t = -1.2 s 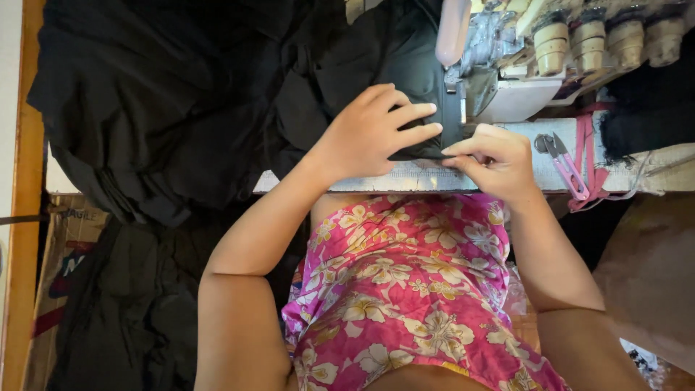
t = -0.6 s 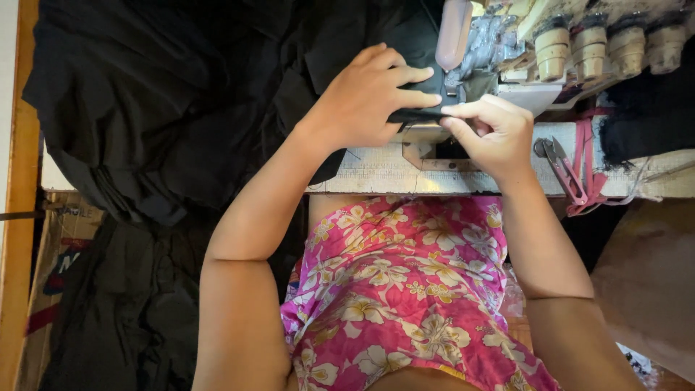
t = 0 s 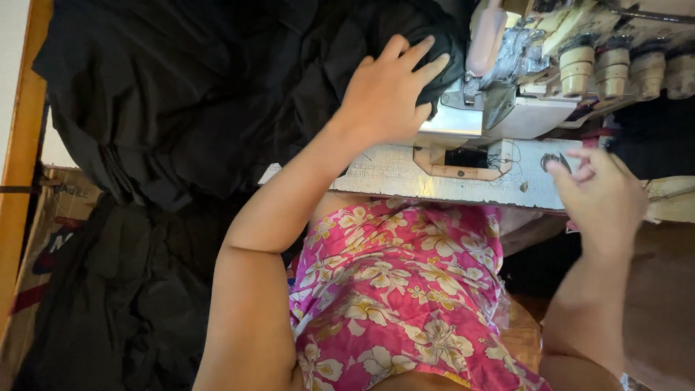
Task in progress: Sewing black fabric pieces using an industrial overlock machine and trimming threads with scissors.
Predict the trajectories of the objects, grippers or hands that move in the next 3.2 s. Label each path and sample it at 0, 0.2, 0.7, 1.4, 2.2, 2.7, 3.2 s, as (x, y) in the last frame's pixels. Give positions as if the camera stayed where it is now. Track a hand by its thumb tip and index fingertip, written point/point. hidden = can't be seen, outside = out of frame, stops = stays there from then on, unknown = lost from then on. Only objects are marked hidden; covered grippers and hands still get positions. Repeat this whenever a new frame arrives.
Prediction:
black fabric garment with hemmed opening: (375, 49) (371, 59) (377, 77) (383, 83) (382, 127) (381, 138) (375, 151)
pink thread snips: (567, 171) (567, 176) (575, 183) (475, 103) (510, 159) (464, 171) (401, 124)
left hand: (426, 104)/(444, 54) (430, 116)/(435, 66) (431, 128)/(437, 109) (423, 135)/(438, 126) (373, 103)/(361, 90) (359, 48)/(356, 70) (378, 53)/(368, 68)
right hand: (552, 166)/(569, 156) (549, 187)/(569, 170) (575, 192)/(581, 202) (473, 108)/(486, 100) (495, 148)/(512, 140) (448, 144)/(450, 140) (394, 98)/(410, 114)

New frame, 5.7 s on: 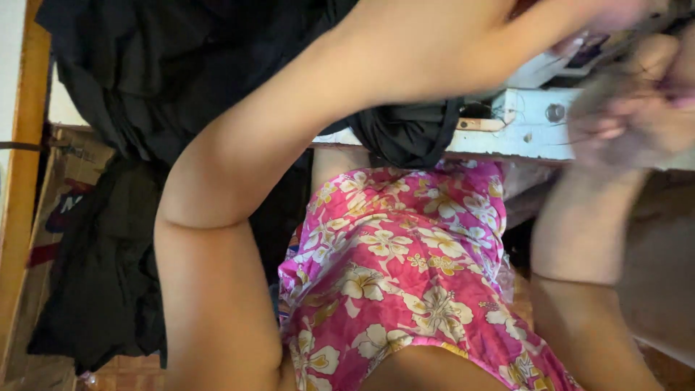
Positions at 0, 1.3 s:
black fabric garment with hemmed opening: (400, 128) (413, 104)
left hand: outside/(534, 51) (408, 73)/(405, 59)
right hand: (618, 103)/(636, 89) (497, 110)/(516, 109)

